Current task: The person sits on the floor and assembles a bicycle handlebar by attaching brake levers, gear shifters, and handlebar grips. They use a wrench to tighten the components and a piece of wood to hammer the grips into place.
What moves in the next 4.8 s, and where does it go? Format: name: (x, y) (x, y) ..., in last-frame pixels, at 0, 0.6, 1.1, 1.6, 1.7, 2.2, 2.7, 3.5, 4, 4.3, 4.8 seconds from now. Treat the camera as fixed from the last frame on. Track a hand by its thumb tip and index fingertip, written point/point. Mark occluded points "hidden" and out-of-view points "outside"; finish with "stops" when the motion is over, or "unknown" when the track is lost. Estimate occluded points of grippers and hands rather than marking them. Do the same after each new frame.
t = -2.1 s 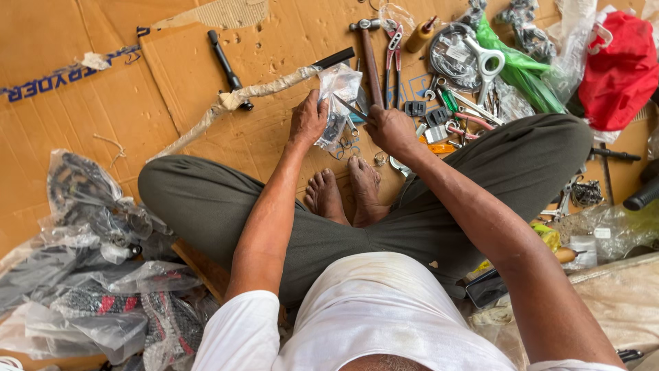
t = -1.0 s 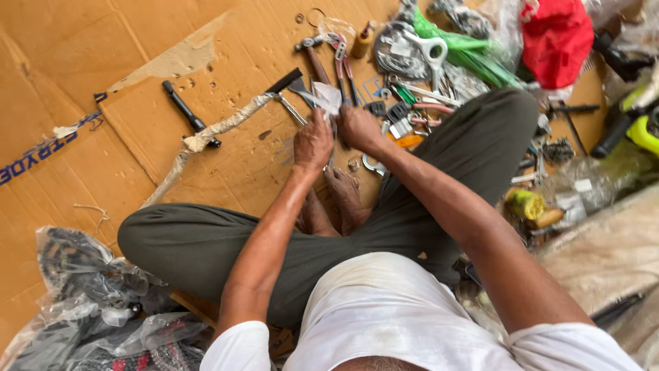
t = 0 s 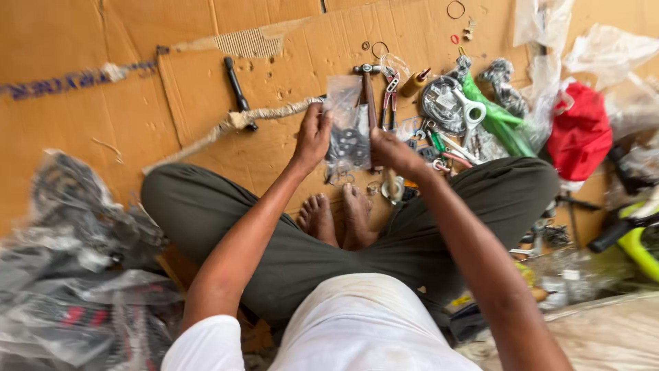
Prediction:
clear plastic lever bag: (346, 124) (341, 156) (345, 143) (579, 104) (653, 131) hidden hidden hidden hidden hidden hidden
black brake lever: (348, 144) hidden hidden hidden hidden (354, 158) (361, 166) (394, 149) (392, 123) (353, 107) (329, 97)
black brake lever: (345, 158) hidden hidden hidden hidden (342, 168) (358, 176) (375, 130) hidden hidden hidden
left hand: (330, 116)/(330, 116) (335, 138)/(338, 136) (328, 130)/(319, 131) (338, 152)/(332, 143) (345, 155)/(338, 147) (343, 151)/(337, 126) (354, 159)/(346, 137) (360, 130)/(359, 115) (382, 111)/(383, 128) (341, 108)/(349, 106) (322, 102)/(325, 103)
right hand: (367, 138)/(371, 132) (350, 164)/(358, 157) (358, 123)/(356, 126) (631, 111)/(623, 103) outside outside (372, 164)/(377, 148) (375, 158)/(381, 155) (386, 132)/(388, 121) (380, 113)/(377, 109) (344, 166)/(345, 156)

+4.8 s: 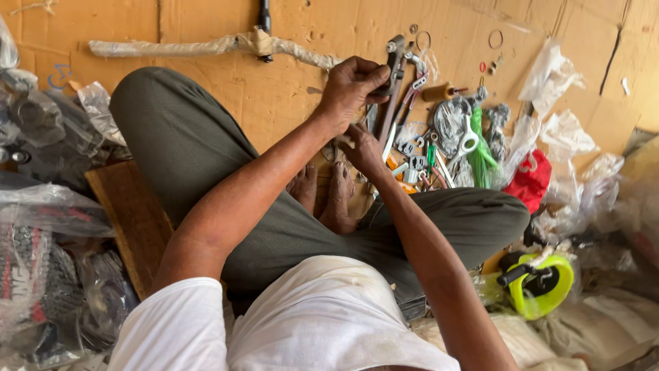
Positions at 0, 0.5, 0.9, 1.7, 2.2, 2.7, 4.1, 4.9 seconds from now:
paper-wrapped bicycle handlebar: (259, 42) (259, 42) (259, 42) (276, 70) (249, 62) (252, 56) (261, 53) (299, 66)
black brake lever: (389, 70) (385, 82) (447, 158) (447, 131) (419, 89) (397, 74) (381, 35) (408, 63)
large flat steel wrench: (373, 82) (373, 82) (373, 82) (373, 82) (373, 82) hidden hidden (554, 181)
left hand: (382, 72)/(378, 73) (376, 91)/(377, 88) (382, 95)/(391, 67) (372, 122)/(356, 114) (352, 108)/(328, 100) (311, 87)/(303, 85) (322, 50)/(304, 50) (335, 78)/(322, 80)
right hand: (340, 139)/(345, 129) (352, 142)/(360, 131) (439, 155)/(436, 144) (469, 113)/(436, 114) (399, 66)/(382, 79) (362, 93)/(368, 110) (362, 131)/(367, 132) (484, 151)/(470, 141)

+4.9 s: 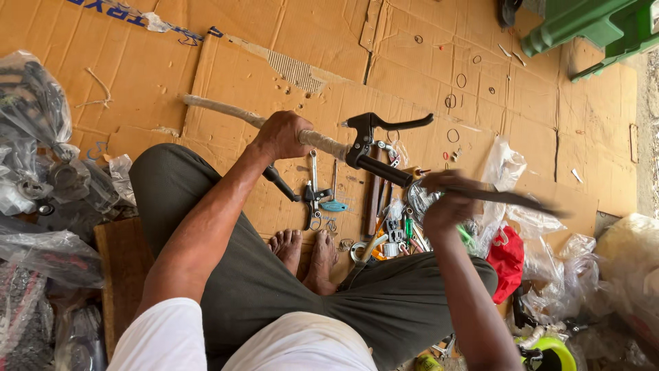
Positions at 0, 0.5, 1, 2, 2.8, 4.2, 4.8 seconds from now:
paper-wrapped bicycle handlebar: (278, 130) (277, 138) (284, 123) (253, 114) stops
wooden-handled knife: (374, 239) (374, 239) (374, 239) hidden (353, 237) (334, 189) (334, 206)
black brake lever: (368, 126) (365, 129) (382, 96) (334, 123) stops
large flat steel wrench: (494, 196) (383, 160) (377, 162) (364, 164) stops
clear plastic grip sleeve: hidden hidden hidden hidden hidden (333, 123) (299, 119)
black ribbed rubber grip: hidden hidden hidden hidden hidden (332, 118) (298, 114)
black ribbed rubber grip: hidden hidden hidden hidden hidden (335, 129) (300, 125)
left hand: (310, 141)/(299, 142) (316, 141)/(300, 150) (332, 116)/(317, 119) (112, 157)/(108, 134) (90, 182)/(65, 176) (322, 138)/(317, 120) (293, 134)/(290, 120)
right hand: (434, 181)/(423, 176) (399, 185)/(399, 182) (400, 156)/(400, 160) (374, 203)/(375, 198) (380, 212)/(389, 215) (357, 202)/(347, 216) (451, 210)/(441, 207)

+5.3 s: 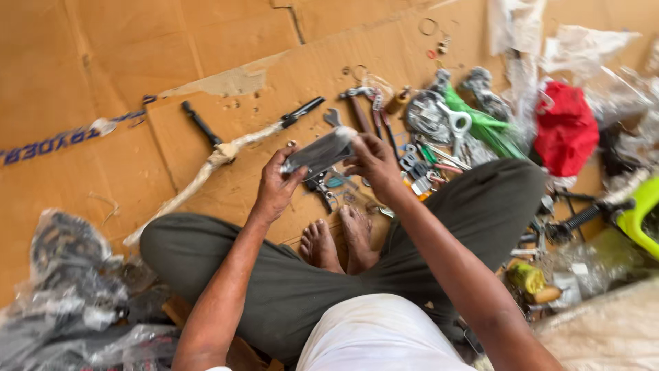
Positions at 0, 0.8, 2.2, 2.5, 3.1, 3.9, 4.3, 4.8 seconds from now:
paper-wrapped bicycle handlebar: (223, 154) (223, 154) (223, 154) (223, 154) (223, 154) (223, 154) (211, 138) (225, 151)
black brake lever: (295, 114) (295, 114) (295, 114) (295, 114) (295, 114) (282, 107) (276, 104) (263, 98)
clear plastic grip sleeve: (320, 153) (327, 164) (328, 182) (342, 150) (291, 151) (478, 153) hidden hidden
black ribbed rubber grip: (318, 148) (326, 162) (357, 166) (398, 138) (370, 145) (335, 152) stops
black ribbed rubber grip: (323, 158) (340, 170) (350, 180) (379, 142) hidden hidden (343, 134) (343, 134)
small oil bottle with nozzle: (397, 102) (397, 102) (397, 102) (397, 102) (397, 102) (397, 102) (397, 102) (411, 97)
left hand: (304, 170)/(299, 152) (321, 162)/(318, 153) (324, 163)/(318, 180) (312, 153)/(321, 166) (271, 152)/(271, 166) (312, 115)/(301, 93) (282, 121)/(255, 105) (273, 107)/(254, 99)
right hand: (354, 154)/(354, 144) (343, 160)/(338, 161) (350, 170)/(353, 166) (371, 141)/(376, 135) (359, 171)/(366, 152) (493, 153)/(497, 135) (490, 100)/(489, 91) (398, 103)/(413, 88)

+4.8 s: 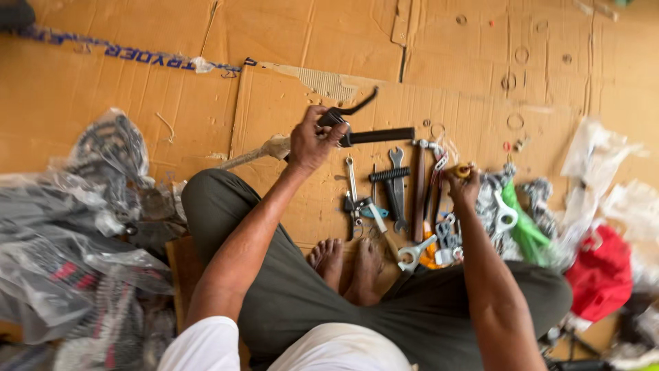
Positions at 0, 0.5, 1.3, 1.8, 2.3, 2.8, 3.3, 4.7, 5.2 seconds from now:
paper-wrapped bicycle handlebar: (283, 147) (274, 151) (260, 140) (260, 137) (260, 137) (258, 135) (249, 132) (249, 139) (243, 136)
black brake lever: (335, 115) (333, 109) (351, 135) (351, 133) (351, 133) (347, 129) (341, 120) (342, 124) (326, 124)
black ribbed rubber grip: (393, 201) (393, 201) (393, 201) (393, 201) (393, 201) (393, 201) (393, 201) (398, 180) (405, 184)
small oil bottle with nozzle: (462, 173) (470, 166) (401, 172) (404, 174) (410, 179) (466, 162) (443, 170) (456, 165) (456, 165)
left hand: (343, 128)/(327, 112) (341, 119)/(331, 119) (357, 144)/(339, 138) (358, 143)/(341, 140) (359, 143)/(341, 138) (354, 136)/(336, 135) (347, 124)/(331, 126) (348, 129)/(333, 131) (329, 129)/(322, 131)
right hand: (444, 172)/(462, 165) (484, 165)/(484, 161) (417, 175)/(441, 166) (414, 175)/(438, 167) (417, 177)/(441, 169) (474, 169)/(477, 164) (444, 171)/(462, 168) (405, 193)/(409, 179) (408, 181)/(403, 172)

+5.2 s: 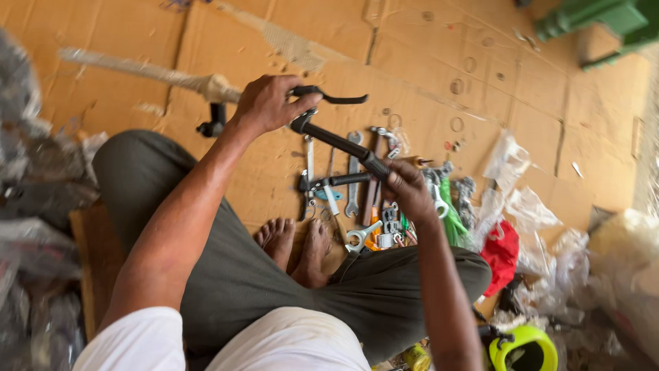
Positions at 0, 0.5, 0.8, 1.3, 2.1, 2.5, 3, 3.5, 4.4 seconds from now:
paper-wrapped bicycle handlebar: (216, 89) (198, 108) (202, 112) (197, 114) (201, 100) (210, 100) (211, 90) (229, 81) (246, 98)
black brake lever: (309, 94) (284, 106) (288, 113) (287, 117) (291, 96) (293, 95) (294, 69) (300, 55) (317, 92)
black ribbed rubber grip: (386, 175) (364, 186) (372, 196) (365, 191) (359, 163) (369, 161) (372, 113) (376, 91) (354, 128)
wooden-handled hammer: (372, 185) (372, 185) (372, 185) (372, 185) (372, 185) (372, 185) (379, 169) (427, 182) outside
left hand: (317, 101)/(301, 100) (294, 121)/(275, 119) (296, 127)/(273, 124) (299, 125)/(277, 121) (299, 111)/(279, 112) (304, 103)/(285, 99) (288, 68)/(280, 70) (278, 77)/(257, 79) (287, 100)/(276, 101)
right hand: (388, 173)/(381, 161) (362, 192)/(368, 168) (370, 195)/(365, 178) (363, 171)/(359, 187) (366, 177)/(360, 154) (380, 145)/(370, 142) (363, 180)/(377, 173) (400, 155)/(394, 161) (497, 283)/(478, 270)

